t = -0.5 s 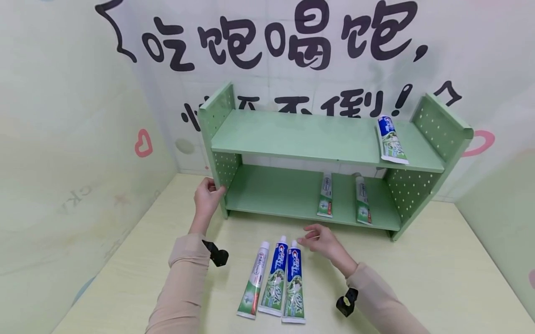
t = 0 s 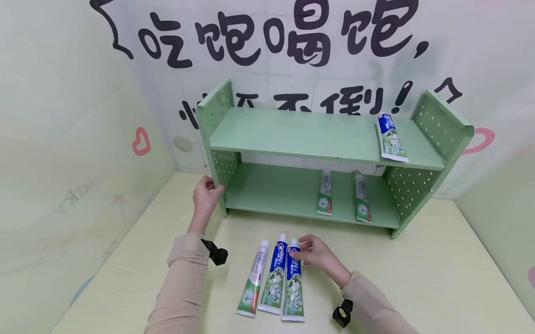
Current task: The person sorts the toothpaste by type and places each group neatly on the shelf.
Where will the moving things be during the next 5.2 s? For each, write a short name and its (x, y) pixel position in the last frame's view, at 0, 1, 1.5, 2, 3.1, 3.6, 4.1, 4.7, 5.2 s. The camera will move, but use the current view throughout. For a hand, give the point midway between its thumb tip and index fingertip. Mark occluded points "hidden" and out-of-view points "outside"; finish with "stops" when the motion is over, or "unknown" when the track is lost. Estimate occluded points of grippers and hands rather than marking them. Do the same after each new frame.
blue and green Crest toothpaste tube: (293, 281) (293, 282) (292, 281) (294, 282) (309, 257) (315, 246) (322, 233) (328, 211) (333, 190)
right hand: (286, 248) (282, 263) (283, 259) (284, 261) (297, 235) (302, 222) (309, 208) (315, 187) (322, 167)

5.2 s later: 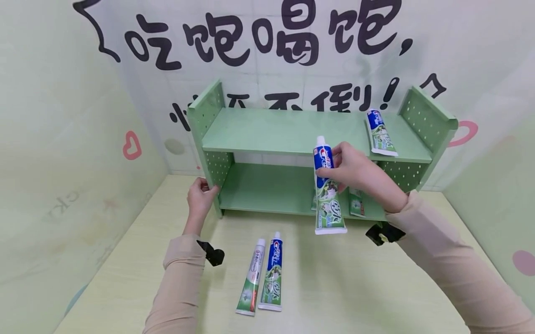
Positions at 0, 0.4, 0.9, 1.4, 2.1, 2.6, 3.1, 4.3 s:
blue and green Crest toothpaste tube: (327, 186) (332, 167) (332, 148) (333, 133) (334, 125) (335, 128) stops
right hand: (315, 164) (321, 146) (320, 130) (320, 119) (322, 116) (327, 117) (326, 119) (317, 104)

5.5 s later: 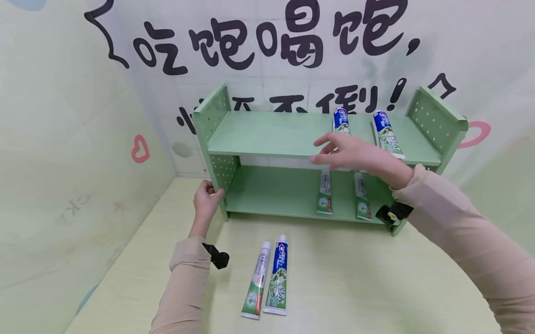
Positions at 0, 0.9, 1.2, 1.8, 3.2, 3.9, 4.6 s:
right hand: (303, 153) (287, 202) (282, 214) (278, 226) (273, 249) stops

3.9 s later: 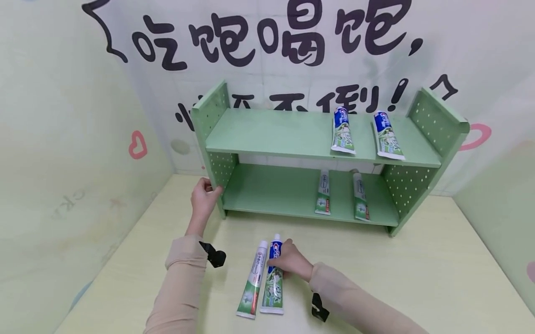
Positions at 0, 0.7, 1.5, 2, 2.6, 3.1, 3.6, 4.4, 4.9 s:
blue and green Crest toothpaste tube: (274, 275) (279, 270) (285, 237) (286, 207) (290, 173) (293, 160) (291, 142) (290, 127) (288, 129)
right hand: (269, 252) (271, 250) (273, 215) (274, 184) (279, 152) (283, 140) (282, 124) (279, 116) (282, 119)

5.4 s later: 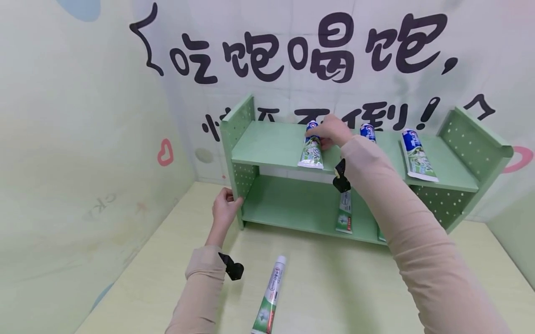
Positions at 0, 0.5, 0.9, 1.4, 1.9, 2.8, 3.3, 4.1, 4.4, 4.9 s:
right hand: (305, 135) (306, 134) (309, 126) (302, 134) (283, 163) (274, 213) (270, 246) (268, 273) (263, 276) (258, 276)

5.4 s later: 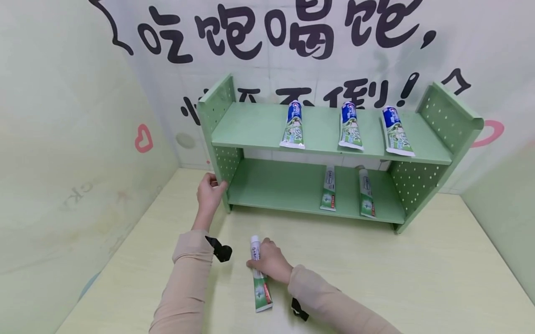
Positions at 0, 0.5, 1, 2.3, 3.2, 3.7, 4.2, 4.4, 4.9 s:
slim white and green toothpaste tube: (260, 274) (260, 273) (260, 274) (278, 239) (283, 211) (283, 198) (284, 185) stops
right hand: (245, 256) (245, 257) (246, 257) (264, 228) (271, 203) (272, 191) (273, 177) (273, 176) (277, 173)

